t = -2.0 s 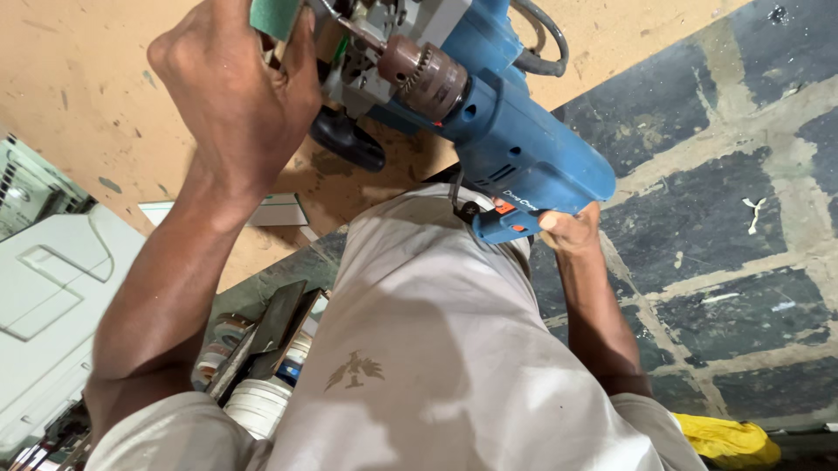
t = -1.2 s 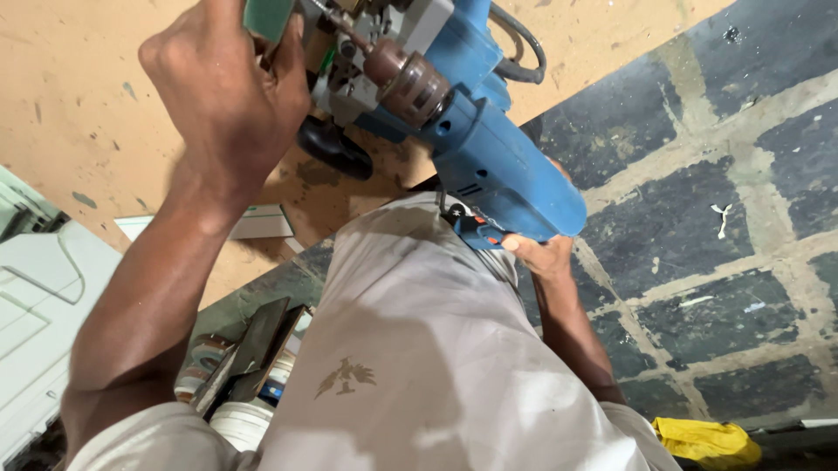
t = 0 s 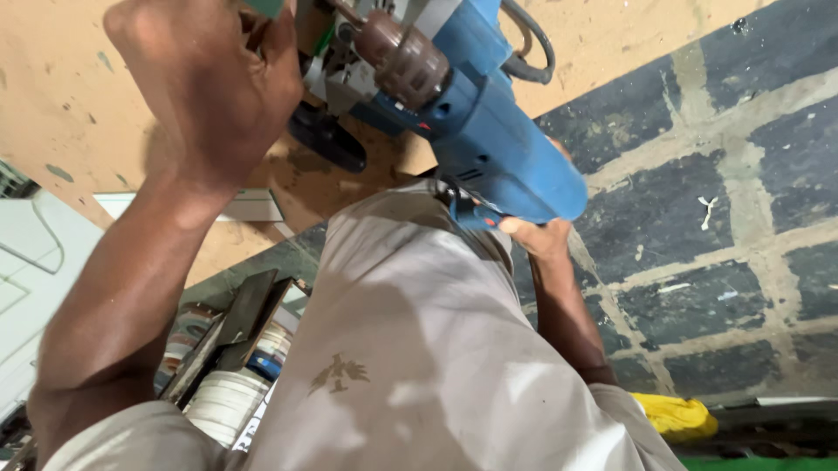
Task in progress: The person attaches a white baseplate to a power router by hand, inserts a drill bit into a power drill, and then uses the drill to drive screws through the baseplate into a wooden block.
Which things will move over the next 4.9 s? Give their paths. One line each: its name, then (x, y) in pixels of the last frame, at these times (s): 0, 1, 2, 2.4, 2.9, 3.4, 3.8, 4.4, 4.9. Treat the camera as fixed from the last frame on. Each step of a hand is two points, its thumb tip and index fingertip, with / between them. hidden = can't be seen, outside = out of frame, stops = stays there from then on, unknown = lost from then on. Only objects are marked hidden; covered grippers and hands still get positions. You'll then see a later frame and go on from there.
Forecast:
blue power drill: (498, 150) (488, 165) (495, 181) (489, 175) (580, 75) (586, 109) (590, 135) (542, 193) (521, 181)
blue router with white baseplate and fence: (412, 46) (394, 56) (237, 122) (220, 108) (337, 108) (416, 214) (354, 230) (326, 233) (218, 177)
left hand: (270, 19)/outside (286, 21)/outside (412, 256)/(424, 172) (410, 255)/(431, 175) (480, 209)/(477, 157) (542, 254)/outside (493, 255)/outside (497, 188)/outside (355, 185)/(367, 63)
right hand: (502, 220)/(524, 140) (501, 229)/(496, 163) (527, 207)/(505, 105) (522, 190)/(505, 68) (553, 157)/(536, 69) (549, 173)/(515, 100) (576, 197)/(539, 129) (574, 181)/(538, 125) (560, 158)/(516, 117)

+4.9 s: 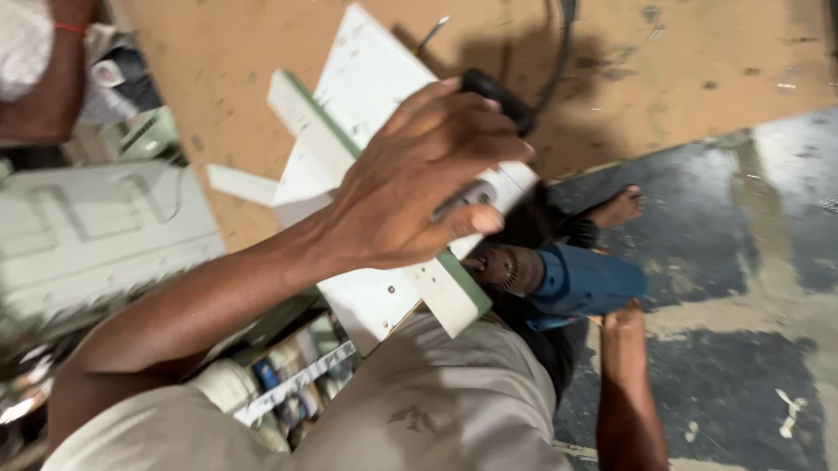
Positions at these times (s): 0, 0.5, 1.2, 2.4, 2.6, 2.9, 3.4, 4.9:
blue power drill: (576, 281) (544, 275) (528, 270) (521, 277) (524, 278) (534, 282) (773, 286) outside
blue router with white baseplate and fence: (399, 196) (355, 194) (419, 170) (402, 178) (412, 178) (412, 178) (318, 282) (458, 128)
left hand: (498, 225)/(519, 152) (458, 224)/(481, 173) (457, 171)/(481, 141) (369, 207)/(397, 157) (394, 211)/(414, 165) (372, 207)/(396, 158) (417, 219)/(426, 161) (358, 33)/(356, 32)
right hand: (617, 271)/(582, 226) (599, 263)/(561, 229) (566, 259)/(534, 234) (556, 257)/(525, 243) (559, 257)/(528, 244) (579, 252)/(543, 234) (815, 296)/(743, 227) (507, 72)/(516, 71)

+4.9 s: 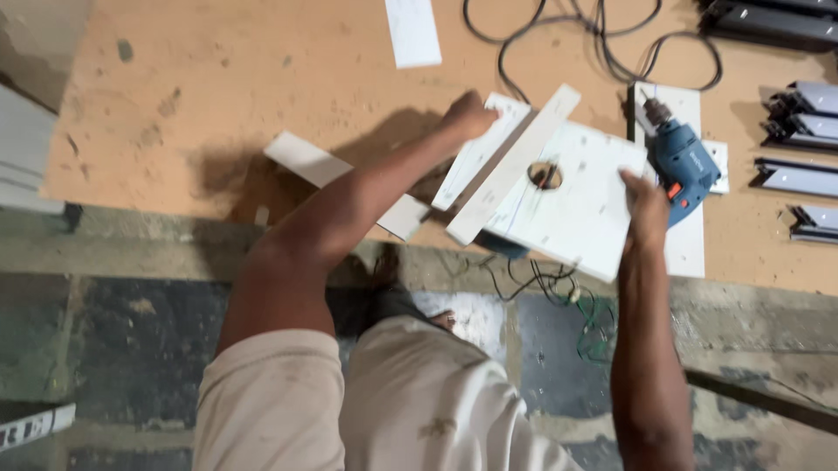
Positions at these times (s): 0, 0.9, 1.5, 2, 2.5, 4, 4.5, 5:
blue router with white baseplate and fence: (543, 186) (596, 220) (557, 195) (532, 200) (521, 215) (517, 194) (513, 187) (526, 167)
long white strip with green edge: (343, 183) (296, 165) (185, 98) stops
green and yellow screwdriver: (433, 143) (433, 143) (433, 143) (433, 143) (433, 143) (329, 187) (337, 174) (337, 174)
left hand: (500, 113)/(478, 107) (312, 189)/(300, 137) (479, 197)/(500, 186) (477, 181)/(483, 164) (499, 171)/(497, 157) (374, 182)/(364, 166) (459, 124)/(445, 125) (457, 94)/(449, 79)
right hand: (626, 177)/(617, 178) (671, 189)/(654, 196) (621, 171)/(608, 173) (583, 150)/(573, 164) (572, 182)/(569, 180) (598, 158)/(600, 159) (595, 154)/(590, 165) (591, 141)/(587, 164)

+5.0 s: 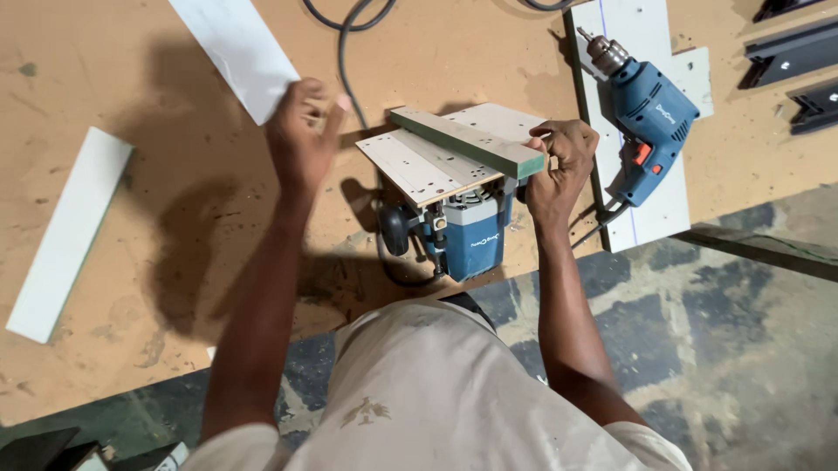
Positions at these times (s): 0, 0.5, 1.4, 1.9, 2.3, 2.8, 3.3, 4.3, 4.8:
blue router with white baseplate and fence: (458, 190) (466, 185) (460, 130) (462, 179) (465, 176) (461, 174) (432, 121) (438, 116) (440, 120)
left hand: (343, 108)/(322, 93) (461, 180)/(472, 111) (433, 185)/(450, 154) (443, 199)/(468, 168) (447, 192)/(469, 163) (446, 195)/(470, 159) (430, 167)/(427, 126) (436, 174)/(442, 138) (435, 170)/(438, 136)
right hand: (527, 136)/(532, 152) (520, 145)/(536, 126) (519, 177)/(545, 148) (498, 207)/(505, 161) (485, 199)/(486, 165) (491, 192)/(488, 162) (482, 170)/(477, 156) (473, 186)/(475, 170) (478, 191)/(471, 167)

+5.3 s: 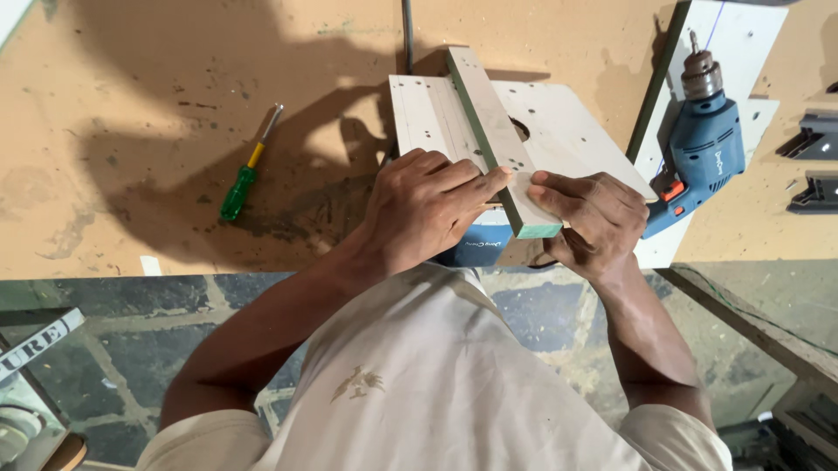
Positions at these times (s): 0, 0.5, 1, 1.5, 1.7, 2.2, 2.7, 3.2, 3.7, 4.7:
blue router with white baseplate and fence: (504, 157) (510, 154) (508, 173) (530, 220) (539, 230) (535, 205) (497, 190) (542, 185) (549, 167) (529, 164)
small metal screw: hidden hidden hidden hidden hidden (800, 179) (808, 195) (826, 232) (782, 154) hidden
left hand: (485, 202)/(506, 172) (481, 201)/(506, 175) (473, 198)/(505, 167) (448, 199)/(485, 171) (467, 197)/(490, 172) (483, 185)/(495, 170) (428, 225)/(444, 182) (470, 214)/(501, 183) (471, 203)/(512, 177) (483, 180)/(501, 166)
right hand: (544, 214)/(538, 187) (539, 220)/(534, 190) (534, 212)/(515, 183) (523, 208)/(509, 182) (556, 213)/(563, 192) (811, 192)/(821, 179) outside (801, 235)/outside (790, 166)/(817, 166) outside

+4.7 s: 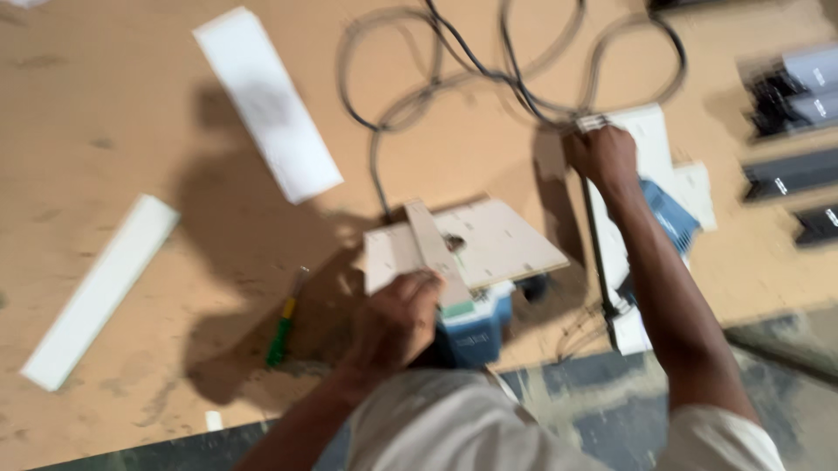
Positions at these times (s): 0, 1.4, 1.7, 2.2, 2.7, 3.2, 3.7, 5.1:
blue power drill: (665, 220) (665, 220) (665, 220) (665, 220) (665, 220) (640, 223) (659, 283) outside
blue router with white baseplate and fence: (458, 275) (469, 311) (467, 312) (467, 300) (471, 289) (477, 300) (496, 391) outside
left hand: (428, 293)/(436, 280) (423, 300)/(435, 280) (423, 298)/(434, 279) (423, 297)/(431, 278) (420, 300)/(433, 282) (439, 293)/(450, 279) (466, 340)/(476, 309) outside
right hand: (573, 136)/(584, 144) (569, 130)/(583, 140) (569, 131)/(582, 141) (566, 133)/(577, 146) (626, 183)/(641, 166) (635, 247)/(690, 237) (636, 318)/(645, 311) outside

